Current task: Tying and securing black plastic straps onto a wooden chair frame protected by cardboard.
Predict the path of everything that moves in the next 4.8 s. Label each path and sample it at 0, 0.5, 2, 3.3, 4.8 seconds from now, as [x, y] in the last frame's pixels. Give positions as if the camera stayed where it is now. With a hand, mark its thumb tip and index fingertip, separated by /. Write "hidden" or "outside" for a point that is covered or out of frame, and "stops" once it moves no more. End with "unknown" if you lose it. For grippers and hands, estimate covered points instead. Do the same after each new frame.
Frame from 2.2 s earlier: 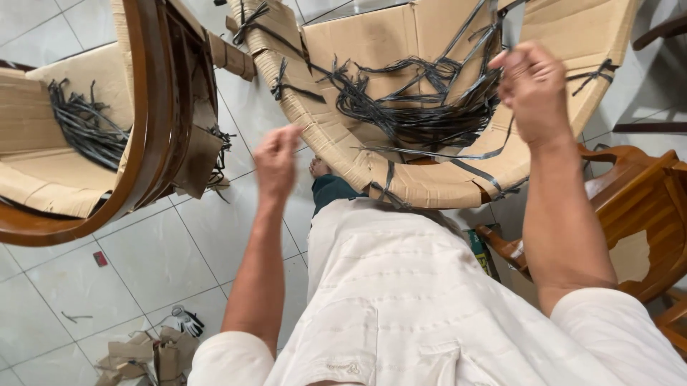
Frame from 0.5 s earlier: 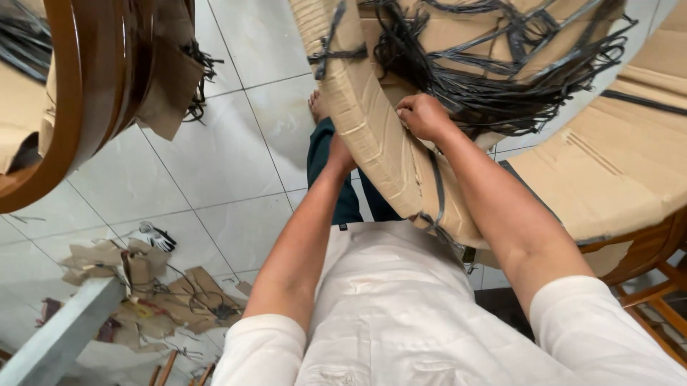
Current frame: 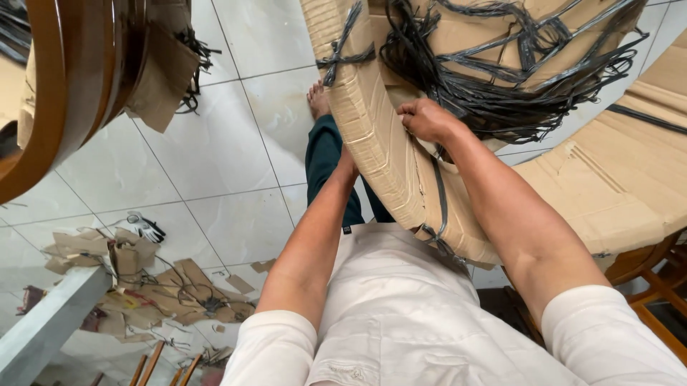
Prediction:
black plastic strap: [401, 116] [400, 128] [398, 246] [377, 231] [381, 232]
left hand: [335, 75]/[327, 65] [342, 137]/[340, 136] [396, 237]/[399, 229] [381, 223]/[380, 225] [373, 240]/[366, 232]
right hand: [401, 118]/[393, 120] [400, 126]/[398, 129] [435, 240]/[419, 226] [393, 250]/[382, 234] [381, 245]/[381, 241]

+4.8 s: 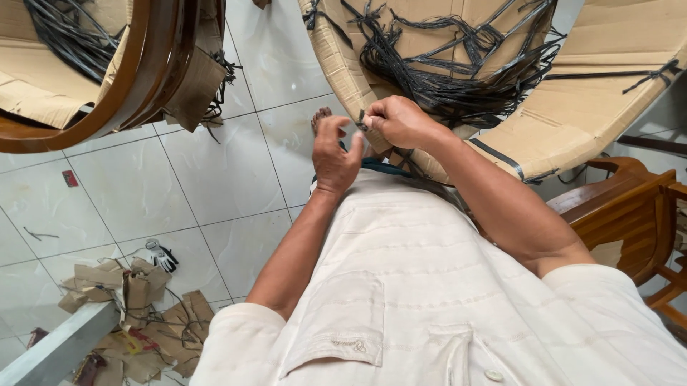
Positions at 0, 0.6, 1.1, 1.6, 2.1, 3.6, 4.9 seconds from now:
black plastic strap: [363, 120] [362, 124] [369, 125] [378, 112] [373, 110] [358, 121] [381, 118]
left hand: [357, 133]/[350, 119] [360, 130]/[357, 134] [349, 138]/[351, 146] [376, 121]/[374, 111] [373, 117]/[375, 114] [346, 131]/[341, 133] [358, 128]/[358, 132]
right hand: [363, 130]/[364, 133] [363, 122]/[363, 123] [384, 113]/[387, 115] [386, 116]/[388, 123] [379, 103]/[368, 94] [371, 101]/[370, 106] [394, 110]/[393, 115]

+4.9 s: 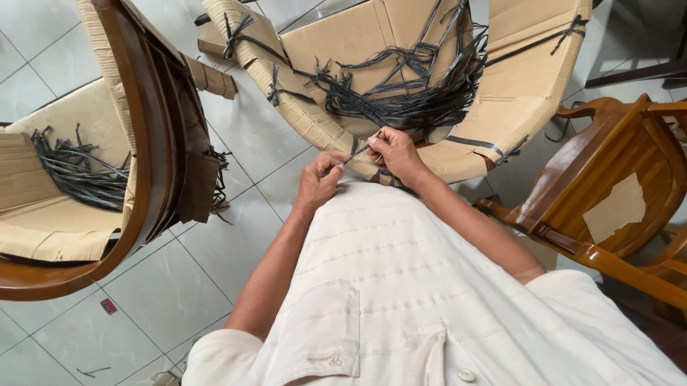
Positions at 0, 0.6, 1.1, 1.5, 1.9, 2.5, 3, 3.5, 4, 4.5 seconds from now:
black plastic strap: [360, 151] [347, 150] [344, 153] [337, 153] [339, 144] [335, 151] [337, 144] [343, 155] [341, 156] [349, 152]
left hand: [343, 166]/[345, 169] [351, 158]/[350, 153] [350, 157]/[348, 156] [335, 153]/[329, 145] [343, 163]/[330, 139] [341, 165]/[327, 143] [337, 162]/[332, 138] [338, 162]/[338, 160] [342, 159]/[337, 159] [330, 148]/[307, 142]
right hand: [368, 140]/[369, 144] [348, 154]/[353, 156] [350, 148]/[346, 151] [344, 153]/[345, 153] [346, 150]/[347, 148] [344, 156]/[340, 154] [352, 156]/[349, 158] [345, 155]/[346, 157] [344, 154]/[345, 156] [360, 144]/[363, 148]

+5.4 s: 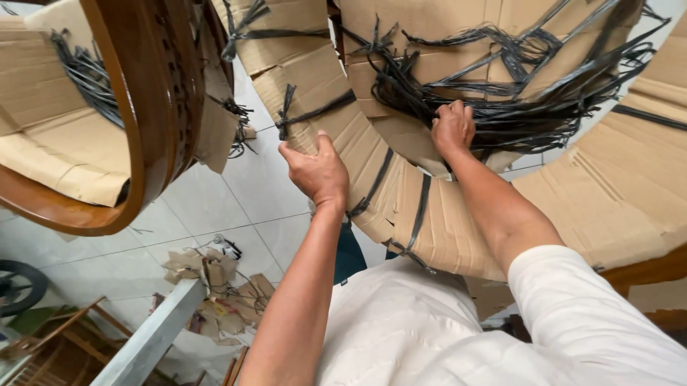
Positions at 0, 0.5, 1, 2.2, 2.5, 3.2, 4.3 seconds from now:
black plastic strap: [442, 112] [468, 80] [470, 163] [353, 255] [424, 179] [351, 134] [378, 198]
left hand: [319, 136]/[293, 140] [322, 137]/[295, 137] [454, 261]/[444, 215] [328, 250]/[330, 251] [292, 185]/[304, 193] [353, 148]/[360, 144] [279, 220]/[290, 229]
right hand: [434, 122]/[439, 115] [464, 113]/[455, 117] [495, 204]/[470, 201] [376, 263]/[377, 270] [441, 145]/[438, 147] [360, 127]/[364, 132] [392, 176]/[397, 181]

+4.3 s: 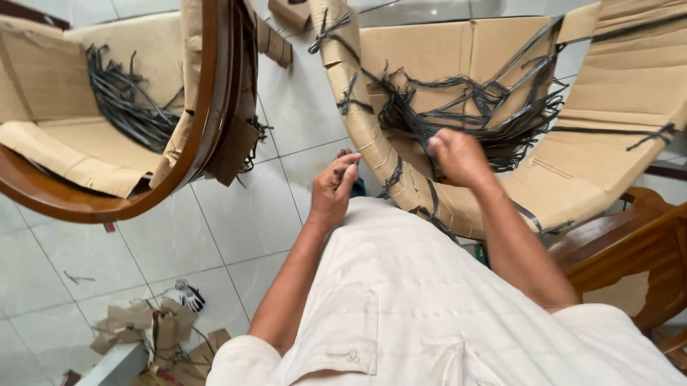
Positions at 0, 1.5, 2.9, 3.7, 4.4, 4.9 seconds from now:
black plastic strap: [427, 152] [373, 145] [358, 139] [363, 147] [384, 142] [365, 125]
left hand: [353, 164]/[357, 176] [369, 144]/[373, 140] [357, 121]/[358, 133] [369, 146]/[368, 160] [362, 137]/[367, 142] [368, 138]/[345, 148]
right hand: [432, 143]/[432, 151] [382, 141]/[381, 154] [361, 150]/[364, 153] [366, 143]/[363, 145] [406, 148]/[406, 150] [385, 112]/[375, 114]

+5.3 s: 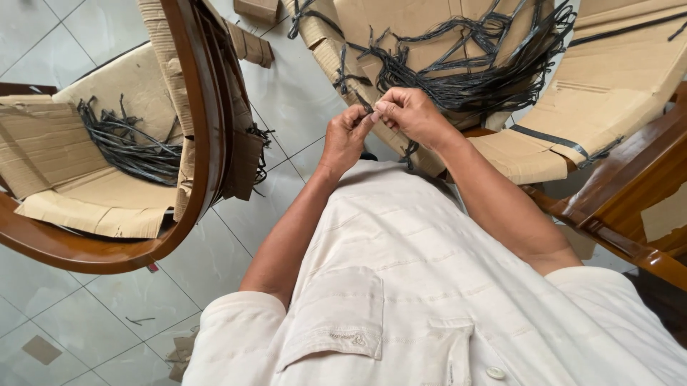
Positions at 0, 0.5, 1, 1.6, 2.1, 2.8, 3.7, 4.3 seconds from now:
left hand: [372, 114]/[373, 119] [361, 105]/[356, 99] [369, 122]/[354, 98] [366, 119]/[357, 95] [366, 120]/[361, 97] [370, 124]/[365, 124] [369, 132]/[366, 135] [390, 199]/[372, 188]
right hand: [374, 104]/[375, 110] [373, 114]/[380, 116] [373, 110]/[371, 109] [372, 110]/[376, 114] [372, 115]/[373, 115] [374, 115]/[374, 118] [392, 98]/[392, 102] [475, 161]/[466, 151]

